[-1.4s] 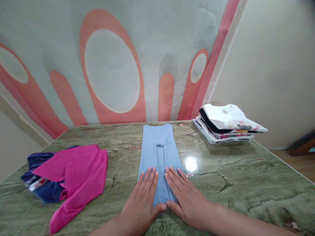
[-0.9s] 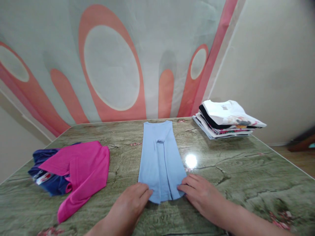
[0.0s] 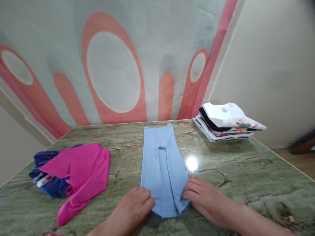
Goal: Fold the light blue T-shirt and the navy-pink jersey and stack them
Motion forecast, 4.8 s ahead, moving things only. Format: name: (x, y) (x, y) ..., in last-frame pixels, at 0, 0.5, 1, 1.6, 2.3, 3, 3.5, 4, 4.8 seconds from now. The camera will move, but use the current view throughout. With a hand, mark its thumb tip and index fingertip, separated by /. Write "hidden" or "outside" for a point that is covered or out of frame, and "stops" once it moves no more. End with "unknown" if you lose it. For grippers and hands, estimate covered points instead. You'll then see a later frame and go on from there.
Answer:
light blue T-shirt: (162, 166) (162, 156) stops
left hand: (147, 211)/(152, 211) (152, 171)/(152, 173) (154, 172)/(159, 170) (157, 172)/(163, 167) (161, 173)/(162, 171) (158, 170)/(158, 168) (148, 176)/(149, 172) (150, 171)/(154, 170) (158, 180)/(163, 173)
right hand: (194, 201)/(185, 202) (179, 166)/(180, 167) (178, 167)/(174, 165) (176, 169)/(171, 167) (175, 172)/(171, 168) (177, 170)/(173, 165) (177, 172)/(174, 167) (176, 169)/(174, 170) (177, 175)/(170, 173)

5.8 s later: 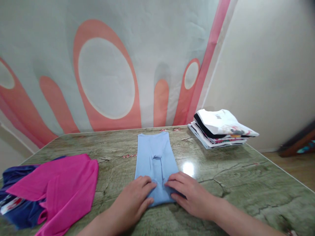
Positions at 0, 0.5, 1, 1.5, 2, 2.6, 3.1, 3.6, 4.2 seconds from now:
light blue T-shirt: (156, 167) (156, 165) (156, 162) (156, 159) (156, 162) (156, 162) (156, 161) (156, 162) (156, 163)
left hand: (150, 196)/(157, 187) (146, 200)/(156, 188) (143, 192)/(156, 182) (144, 187)/(154, 182) (138, 192)/(155, 183) (136, 190)/(153, 183) (136, 186)/(149, 180) (141, 185)/(149, 181) (142, 186)/(151, 182)
right hand: (176, 194)/(167, 186) (172, 202)/(162, 188) (176, 188)/(165, 183) (176, 184)/(166, 180) (178, 183)/(167, 182) (179, 181)/(168, 182) (184, 184)/(170, 182) (186, 185)/(170, 182) (185, 183)/(170, 176)

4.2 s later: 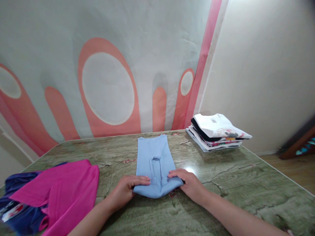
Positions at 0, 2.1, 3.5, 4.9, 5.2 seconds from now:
light blue T-shirt: (156, 167) (158, 201) (158, 178) (153, 163) (152, 163)
left hand: (142, 189)/(150, 185) outside (140, 159)/(141, 158) (147, 173)/(149, 162) (140, 176)/(145, 165)
right hand: (184, 185)/(169, 178) outside (175, 161)/(175, 158) (168, 165)/(163, 163) (167, 173)/(162, 166)

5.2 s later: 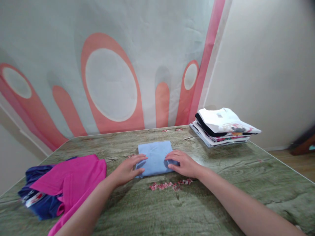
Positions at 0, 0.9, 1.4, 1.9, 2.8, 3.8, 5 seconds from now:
light blue T-shirt: (156, 158) (156, 156) (162, 187) (164, 187) (164, 186) (163, 182) (162, 181)
left hand: (144, 170)/(148, 160) (139, 167)/(145, 158) (142, 165)/(143, 157) (143, 165)/(143, 166) (155, 186)/(157, 179) (143, 162)/(141, 163) (144, 161)/(147, 159)
right hand: (171, 167)/(165, 161) (178, 163)/(167, 159) (179, 164)/(176, 160) (177, 163)/(177, 161) (168, 173)/(163, 172) (175, 157)/(176, 157) (175, 154)/(172, 153)

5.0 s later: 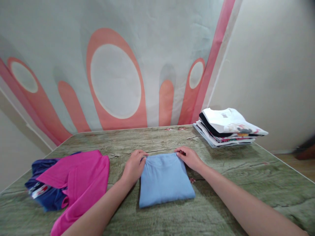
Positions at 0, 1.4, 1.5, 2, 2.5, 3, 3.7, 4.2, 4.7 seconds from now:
light blue T-shirt: (165, 179) (162, 180) (162, 183) (164, 175) (162, 173) (163, 175) (196, 164) (261, 113) (245, 102)
left hand: (147, 158)/(150, 156) (148, 162)/(145, 158) (149, 163)/(145, 160) (150, 158)/(147, 158) (148, 156)/(149, 155) (152, 161)/(152, 158) (187, 152)/(180, 147) (246, 97)/(234, 98) (232, 95)/(228, 94)
right hand: (178, 153)/(175, 152) (176, 160)/(174, 152) (177, 163)/(176, 157) (177, 153)/(179, 150) (179, 154)/(177, 151) (179, 163)/(179, 160) (215, 153)/(209, 150) (292, 98)/(275, 100) (260, 95)/(256, 97)

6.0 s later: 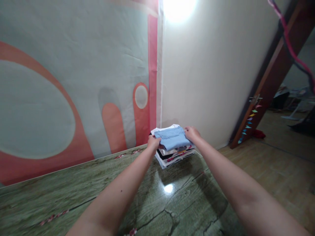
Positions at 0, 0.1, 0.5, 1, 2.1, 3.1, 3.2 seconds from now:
right hand: (182, 131)/(182, 129) (177, 132)/(176, 130) (163, 149)/(160, 147) (133, 219)/(126, 211) outside (130, 205)/(120, 201) (117, 223)/(107, 222)

